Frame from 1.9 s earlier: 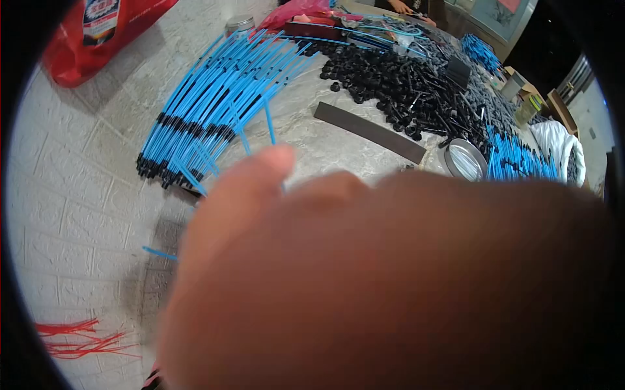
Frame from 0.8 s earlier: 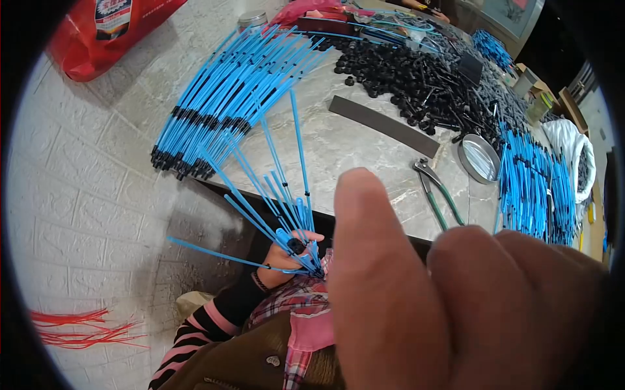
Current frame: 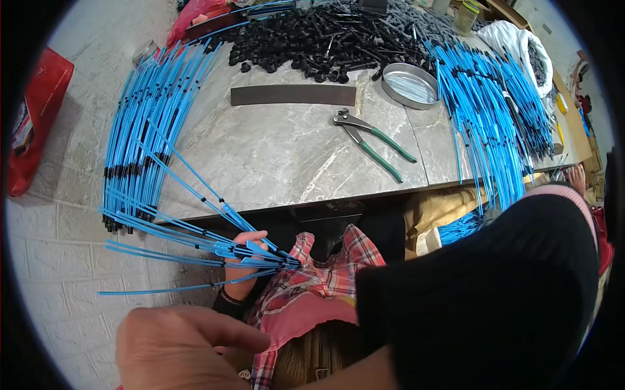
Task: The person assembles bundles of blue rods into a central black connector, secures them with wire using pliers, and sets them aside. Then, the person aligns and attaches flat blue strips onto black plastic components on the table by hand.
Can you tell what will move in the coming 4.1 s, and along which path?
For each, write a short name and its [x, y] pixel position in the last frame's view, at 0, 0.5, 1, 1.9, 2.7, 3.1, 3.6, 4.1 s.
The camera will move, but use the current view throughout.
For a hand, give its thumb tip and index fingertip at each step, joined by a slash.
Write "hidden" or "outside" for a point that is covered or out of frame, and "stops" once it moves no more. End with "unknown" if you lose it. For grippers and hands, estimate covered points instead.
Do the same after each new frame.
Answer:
assembled blue rod bundle with black connector: [210, 239] [208, 241] [220, 244] [199, 186] [180, 166] [86, 166] [103, 164] [99, 172]
left hand: [263, 247]/[262, 236] [264, 249]/[265, 234] [268, 249]/[265, 233] [244, 232]/[245, 215] [205, 261]/[205, 204] [112, 205]/[100, 178] [127, 196]/[108, 175] [131, 201]/[111, 185]
right hand: [238, 204]/[257, 194] [326, 233]/[333, 226] [321, 190]/[329, 189] [303, 270]/[289, 221] [197, 239]/[196, 221] [232, 239]/[228, 220] [238, 243]/[231, 227] [241, 243]/[234, 228]

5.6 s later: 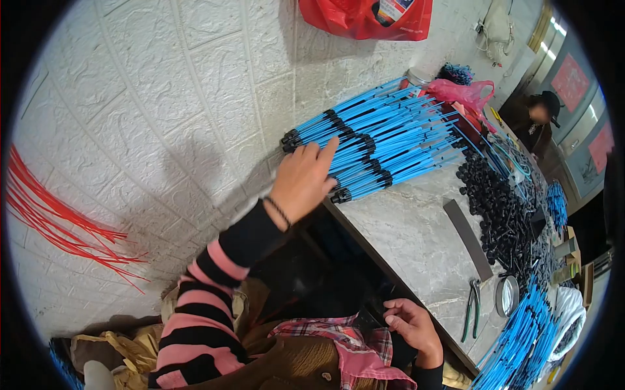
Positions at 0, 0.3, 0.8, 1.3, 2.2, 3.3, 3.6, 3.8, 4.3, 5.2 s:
bunch of blue ribs with black tips: hidden hidden hidden hidden hidden hidden hidden [531, 347] [545, 330] [560, 329]
left hand: [332, 183]/[336, 142] [353, 282]/[362, 260] [358, 310]/[361, 307] [370, 303]/[374, 301] [364, 301]/[368, 301] stops
right hand: [387, 320]/[387, 306] [385, 328]/[383, 314] [457, 343]/[459, 335] [496, 347]/[507, 346] [508, 346]/[516, 344] [508, 354]/[512, 357] [513, 348]/[520, 350] [522, 344]/[531, 344] [524, 353]/[525, 354] [550, 340]/[553, 346]

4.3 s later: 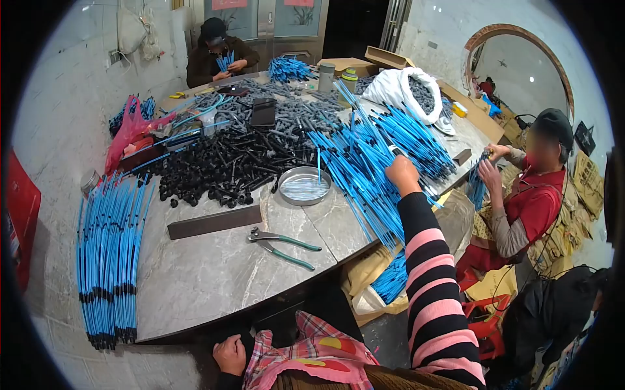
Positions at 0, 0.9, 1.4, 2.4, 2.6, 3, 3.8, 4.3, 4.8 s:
bunch of blue ribs with black tips: [379, 136] [387, 118] [380, 134] [168, 264] [168, 264] [189, 264] [155, 272] [164, 254] [157, 249]
left hand: [238, 341]/[238, 338] [239, 341]/[239, 338] [239, 342]/[239, 339] [188, 273]/[200, 265] [185, 276]/[197, 266] [205, 283]/[215, 268] [162, 287]/[177, 280] [185, 256]/[189, 251] [182, 255]/[183, 254]
right hand: [392, 169]/[396, 166] [391, 135]/[405, 130] [342, 175]/[345, 169] [254, 281]/[251, 284] [259, 270]/[259, 269] [218, 294]/[228, 284] [255, 256]/[251, 254] [238, 300]/[230, 299] [242, 295]/[241, 292]

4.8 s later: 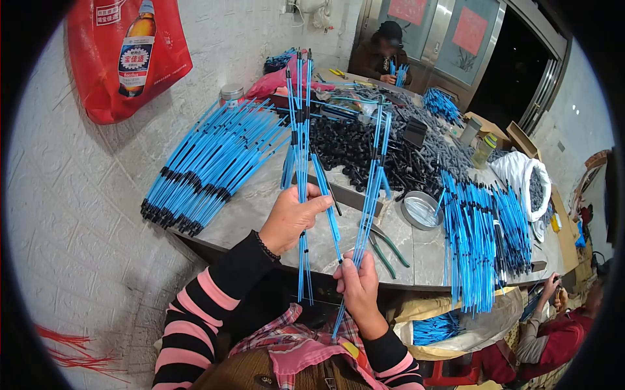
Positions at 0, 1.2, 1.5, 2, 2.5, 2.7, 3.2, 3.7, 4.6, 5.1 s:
bunch of blue ribs with black tips: [303, 180] [330, 198] [330, 245] [334, 283] [342, 276] [320, 269] [315, 261] [313, 261] [302, 230] [386, 191]
single blue rib with black tip: hidden hidden hidden hidden hidden hidden hidden hidden [500, 207] [408, 193]
left hand: [330, 199]/[324, 198] [338, 197]/[351, 195] [323, 267]/[341, 266] [338, 284]/[350, 290] [343, 285]/[348, 288] [313, 284]/[322, 287] [309, 274]/[317, 277] [306, 271]/[313, 278] [307, 233]/[314, 229] [398, 175]/[400, 161]
right hand: [346, 260]/[345, 258] [323, 255]/[319, 249] [372, 259]/[398, 229] [362, 263]/[362, 244] [370, 262]/[365, 261] [401, 268]/[393, 270] [467, 246]/[471, 250] [472, 237]/[474, 242] [493, 227]/[488, 234] [395, 255]/[398, 261]

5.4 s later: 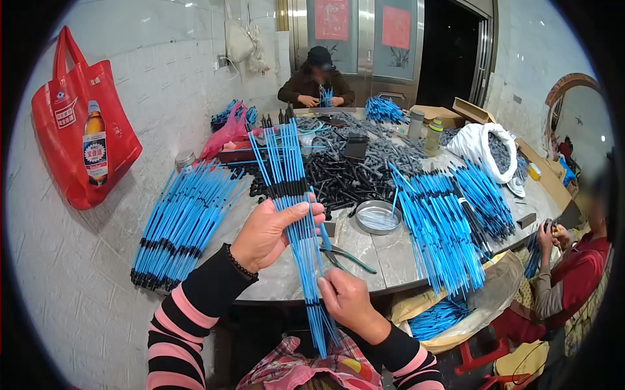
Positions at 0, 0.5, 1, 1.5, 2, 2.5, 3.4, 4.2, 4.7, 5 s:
bunch of blue ribs with black tips: [297, 219] [275, 233] [278, 232] [295, 288] [293, 289] [284, 286] [297, 295] [292, 291] stops
green-handled pliers: [342, 256] [344, 255] [358, 244] stops
left hand: [305, 205]/[311, 196] [281, 224]/[288, 215] [289, 241]/[295, 232] [304, 315]/[307, 311] [302, 314]/[304, 309] [302, 318]/[303, 313] [304, 323]/[311, 317] [288, 326]/[286, 311] [297, 298]/[305, 283] [294, 300]/[308, 288]
right hand: [320, 281]/[328, 283] [343, 274]/[346, 268] [315, 268]/[315, 273] [323, 264]/[316, 259] [312, 254]/[302, 241] [289, 290]/[288, 284] [282, 277]/[270, 259] [272, 276]/[265, 256] stops

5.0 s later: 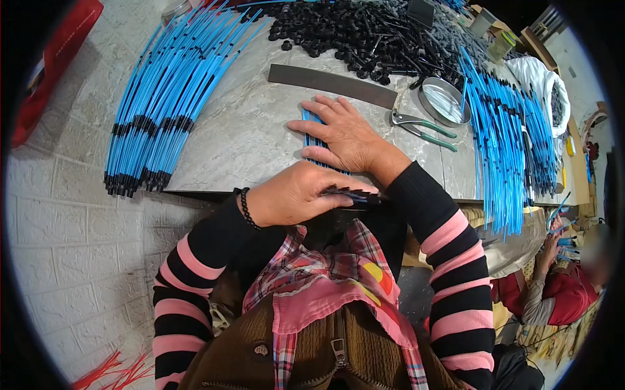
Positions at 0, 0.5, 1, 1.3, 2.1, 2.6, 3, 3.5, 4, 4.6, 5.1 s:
bunch of blue ribs with black tips: [337, 180] [335, 179] [334, 175] [333, 174] [336, 169] [338, 154] [335, 151] [335, 151] [336, 152] hidden hidden
short thin metal wire: hidden hidden hidden hidden hidden hidden hidden hidden [446, 84] [387, 187] [388, 186]
left hand: [347, 209]/[371, 191] [352, 208]/[376, 196] [355, 210]/[379, 200] [354, 199]/[374, 189] [358, 194]/[373, 186] stops
right hand: [306, 154]/[294, 125] [306, 152]/[294, 125] [309, 150]/[294, 125] [308, 150]/[294, 124] [314, 141]/[311, 112] [447, 106]/[448, 104] [441, 100]/[445, 99] [444, 102]/[448, 103] [449, 88]/[450, 88] [404, 195]/[403, 189] [404, 196]/[403, 190]

